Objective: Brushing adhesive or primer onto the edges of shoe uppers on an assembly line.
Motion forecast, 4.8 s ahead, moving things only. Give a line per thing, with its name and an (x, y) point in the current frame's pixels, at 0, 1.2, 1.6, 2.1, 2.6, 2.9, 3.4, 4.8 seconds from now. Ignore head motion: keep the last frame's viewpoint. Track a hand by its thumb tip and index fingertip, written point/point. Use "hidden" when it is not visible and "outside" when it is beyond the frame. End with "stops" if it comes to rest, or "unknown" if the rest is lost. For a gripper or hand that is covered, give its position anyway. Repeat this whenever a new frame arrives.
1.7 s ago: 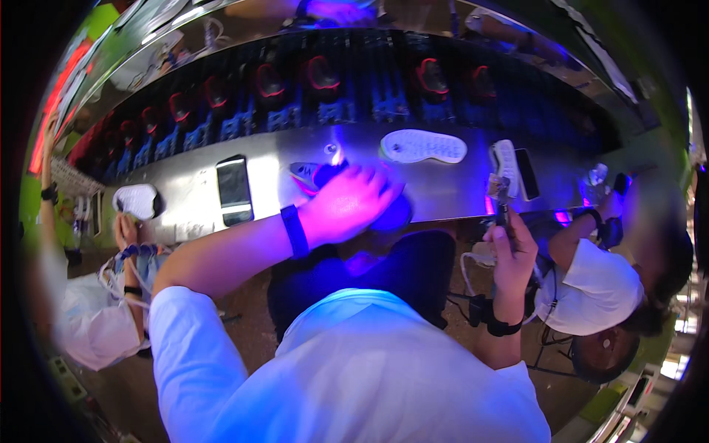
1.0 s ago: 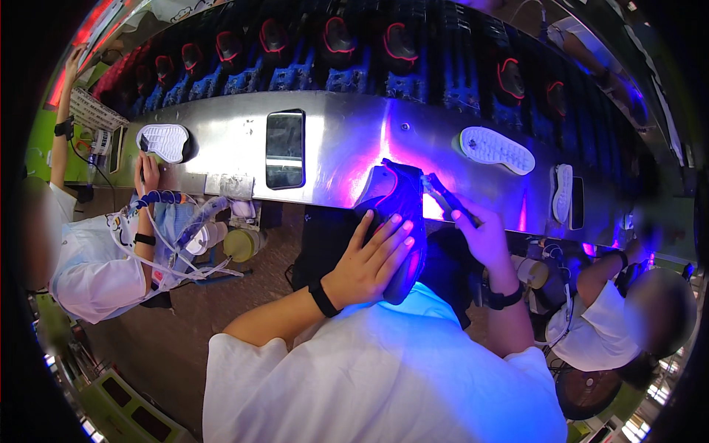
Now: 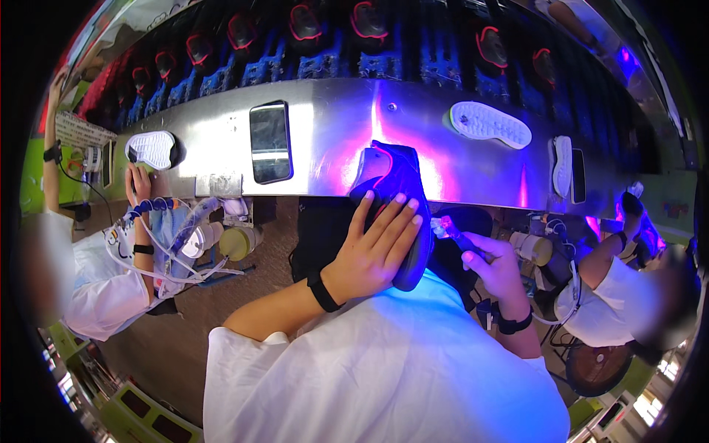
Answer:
black shoe upper with red trim: (395, 208) (453, 165) (441, 136) (463, 180) (495, 209) (486, 209) (457, 191) (463, 193)
black-handled adhesive brush: (463, 240) (524, 220) (522, 176) (523, 170) (533, 200) (519, 204) (509, 226) (553, 191)
left hand: (404, 251)/(416, 219) (479, 199)/(481, 131) (457, 166)/(451, 88) (450, 234)/(462, 143) (498, 258)/(503, 185) (499, 233)/(494, 193) (469, 197)/(462, 163) (433, 158)/(460, 179)
right hand: (462, 255)/(458, 234) (519, 241)/(526, 214) (511, 194)/(518, 168) (523, 192)/(525, 163) (531, 221)/(530, 196) (515, 221)/(517, 199) (509, 243)/(503, 222) (560, 210)/(560, 179)

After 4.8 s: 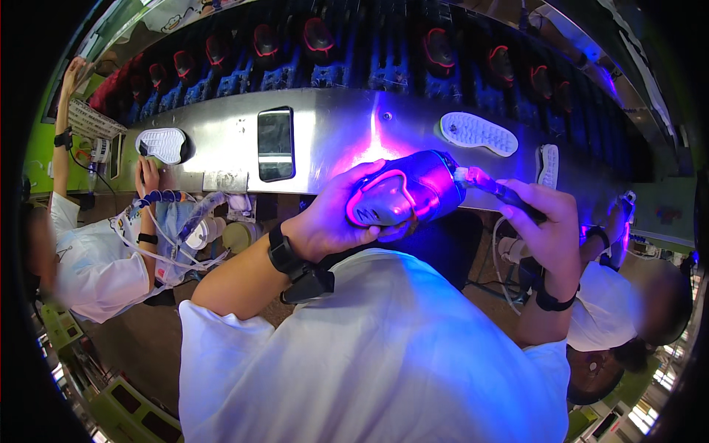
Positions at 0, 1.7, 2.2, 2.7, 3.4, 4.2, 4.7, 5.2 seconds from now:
black shoe upper with red trim: (408, 194) (462, 184) (438, 166) (439, 172) (478, 188) (413, 119) (350, 49) (402, 46)
black shoe upper with red trim: (439, 49) (439, 49) (439, 49) (439, 49) (439, 49) (439, 49) (439, 49) (483, 49)
black-handled adhesive brush: (496, 192) (533, 174) (497, 164) (493, 172) (519, 177) (497, 196) (503, 188) (519, 200)
left hand: (377, 162)/(407, 181) (452, 234)/(456, 142) (439, 223)/(450, 139) (410, 157)/(430, 142) (479, 194)/(470, 153) (406, 99)/(388, 83) (356, 31)/(350, 28) (479, 65)/(439, 46)
right hand: (505, 211)/(504, 181) (531, 198)/(540, 169) (498, 187)/(501, 160) (491, 180)/(492, 157) (513, 196)/(526, 172) (493, 212)/(499, 194) (495, 206)/(497, 192) (511, 216)/(515, 200)

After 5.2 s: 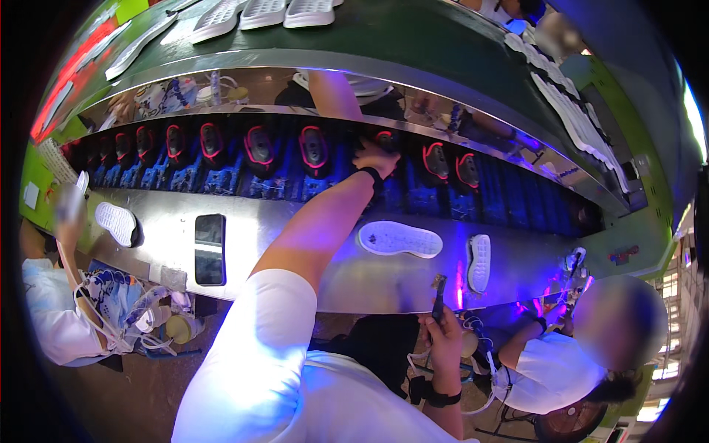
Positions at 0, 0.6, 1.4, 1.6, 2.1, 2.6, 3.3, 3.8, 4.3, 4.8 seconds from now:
black shoe upper with red trim: (384, 144) (312, 263) (340, 292) (307, 315) (314, 319) (314, 318) (336, 321) (361, 317) (375, 294) (357, 258)
black-handled adhesive brush: (439, 299) (430, 293) (463, 317) (411, 305) (363, 294) (373, 345) (394, 340) (412, 353) (435, 327) (428, 283)
left hand: (399, 157)/(360, 141) (287, 281)/(297, 248) (346, 300)/(364, 268) (336, 337)/(320, 288) (315, 350)/(323, 328) (319, 350)/(327, 329) (350, 349)/(354, 313) (376, 334)/(378, 293) (394, 312)/(392, 266) (348, 285)/(356, 224)
right hand: (429, 318)/(435, 300) (421, 313)/(428, 293) (450, 335)/(461, 310) (410, 319)/(412, 295) (365, 304)/(363, 287) (374, 359)/(370, 339) (394, 355)/(389, 335) (408, 371)/(405, 349) (435, 344)/(439, 322) (418, 300)/(425, 275)

